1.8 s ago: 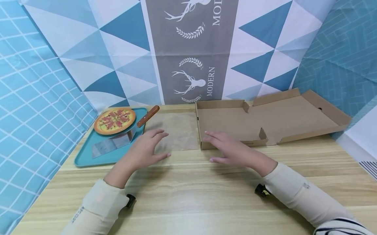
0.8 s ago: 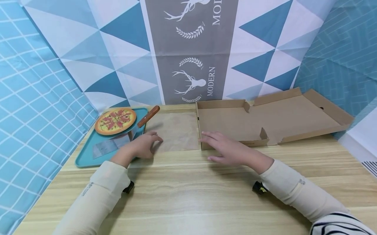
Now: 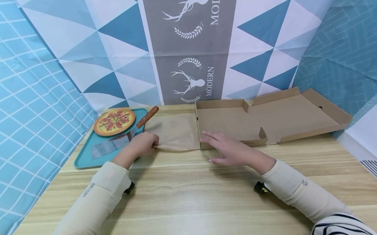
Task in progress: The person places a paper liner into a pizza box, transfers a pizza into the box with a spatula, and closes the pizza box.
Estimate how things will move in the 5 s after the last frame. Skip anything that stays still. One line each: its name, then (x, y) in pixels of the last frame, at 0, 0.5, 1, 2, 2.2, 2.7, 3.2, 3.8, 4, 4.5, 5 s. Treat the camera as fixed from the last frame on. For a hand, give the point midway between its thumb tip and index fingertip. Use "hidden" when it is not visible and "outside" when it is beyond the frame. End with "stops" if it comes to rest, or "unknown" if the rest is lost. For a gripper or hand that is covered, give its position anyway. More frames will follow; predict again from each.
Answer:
brown paper liner: (175, 132) (175, 128) (179, 125) (190, 126) (194, 130) (199, 124) (201, 122) (203, 122) (206, 120) (213, 114) (220, 111)
left hand: (149, 148) (145, 141) (146, 139) (160, 135) (164, 137) (170, 144) (167, 127) (167, 122) (170, 120) (179, 115) (187, 111)
right hand: (202, 151) (202, 151) (207, 146) (222, 119) (220, 124) (222, 124) (223, 122) (232, 124) (236, 123) (249, 119) (263, 122)

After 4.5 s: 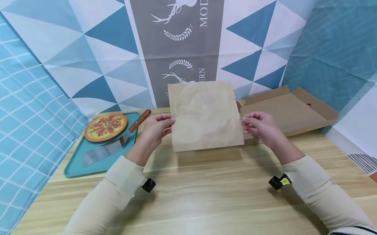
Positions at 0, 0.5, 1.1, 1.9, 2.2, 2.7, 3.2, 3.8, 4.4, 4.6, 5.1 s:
brown paper liner: (205, 116) (212, 112) (214, 110) (220, 121) (220, 123) (223, 125) (221, 125) (220, 125) (220, 125) (220, 125) (216, 125)
left hand: (171, 118) (179, 113) (187, 106) (196, 112) (192, 116) (201, 124) (206, 137) (203, 137) (204, 136) (205, 134) (197, 127)
right hand: (240, 119) (254, 121) (251, 131) stops

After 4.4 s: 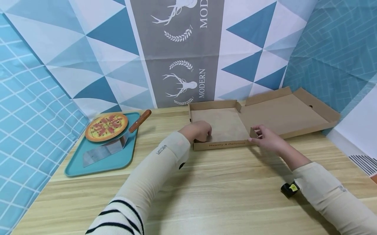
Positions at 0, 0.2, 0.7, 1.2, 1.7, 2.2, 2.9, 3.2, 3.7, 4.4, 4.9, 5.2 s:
metal spatula with wooden handle: (124, 137) (124, 137) (124, 137) (124, 137) (124, 137) (124, 137) (124, 137) (107, 146) (107, 145) (117, 136) (147, 133) (162, 133)
left hand: (204, 137) (205, 135) (197, 127) (182, 126) (170, 134) (161, 130) (143, 115) (143, 115) (142, 116) (158, 111) (187, 130) (193, 142)
right hand: (249, 134) (249, 133) (251, 128) (248, 125) (240, 126) (235, 126) (229, 128) (228, 129) (229, 129) (224, 129) (206, 139) (196, 147)

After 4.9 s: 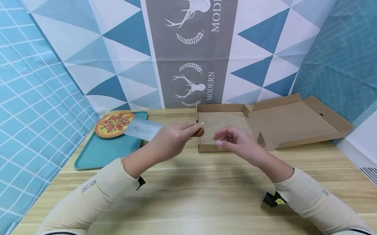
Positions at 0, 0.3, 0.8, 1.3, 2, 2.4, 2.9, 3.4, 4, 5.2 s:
metal spatula with wooden handle: (156, 132) (171, 132) (168, 129) (164, 131) (152, 125) (138, 128) (111, 140) (106, 158) (103, 165) hidden
left hand: (196, 130) (201, 143) (195, 146) (173, 144) (165, 138) (144, 141) (110, 152) (98, 168) (93, 174) unknown
right hand: (214, 140) (203, 148) (195, 153) (189, 156) (171, 159) (176, 147) (161, 139) (140, 148) (137, 144) (135, 147)

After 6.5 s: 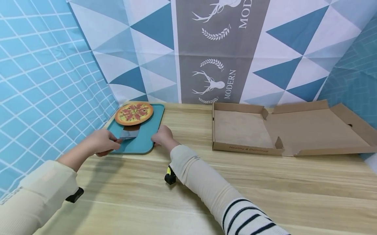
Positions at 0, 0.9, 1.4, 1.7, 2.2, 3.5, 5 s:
metal spatula with wooden handle: (124, 138) (121, 131) (121, 130) (122, 131) (123, 131) (141, 129) (183, 126)
small round pizza: (134, 113) (134, 113) (135, 112) (135, 112) (139, 112) (164, 112) (210, 112)
left hand: (109, 148) (105, 141) (105, 141) (104, 142) (103, 142) (119, 142) (158, 136)
right hand: (152, 138) (151, 140) (152, 140) (152, 140) (152, 140) (171, 134) (241, 132)

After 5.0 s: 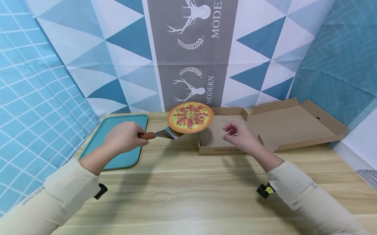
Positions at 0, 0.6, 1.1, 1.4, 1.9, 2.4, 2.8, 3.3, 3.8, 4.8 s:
metal spatula with wooden handle: (164, 133) (184, 130) (196, 127) (199, 126) (200, 128) (202, 131) (203, 132) (204, 133) (204, 128) (194, 130)
small round pizza: (190, 117) (210, 117) (223, 115) (225, 116) (226, 119) (226, 125) (226, 127) (226, 128) stops
left hand: (139, 146) (160, 139) (174, 135) (178, 134) (180, 134) (181, 134) (183, 133) (185, 131) (187, 122) (175, 115)
right hand: (221, 134) (253, 135) (258, 139) (259, 142) stops

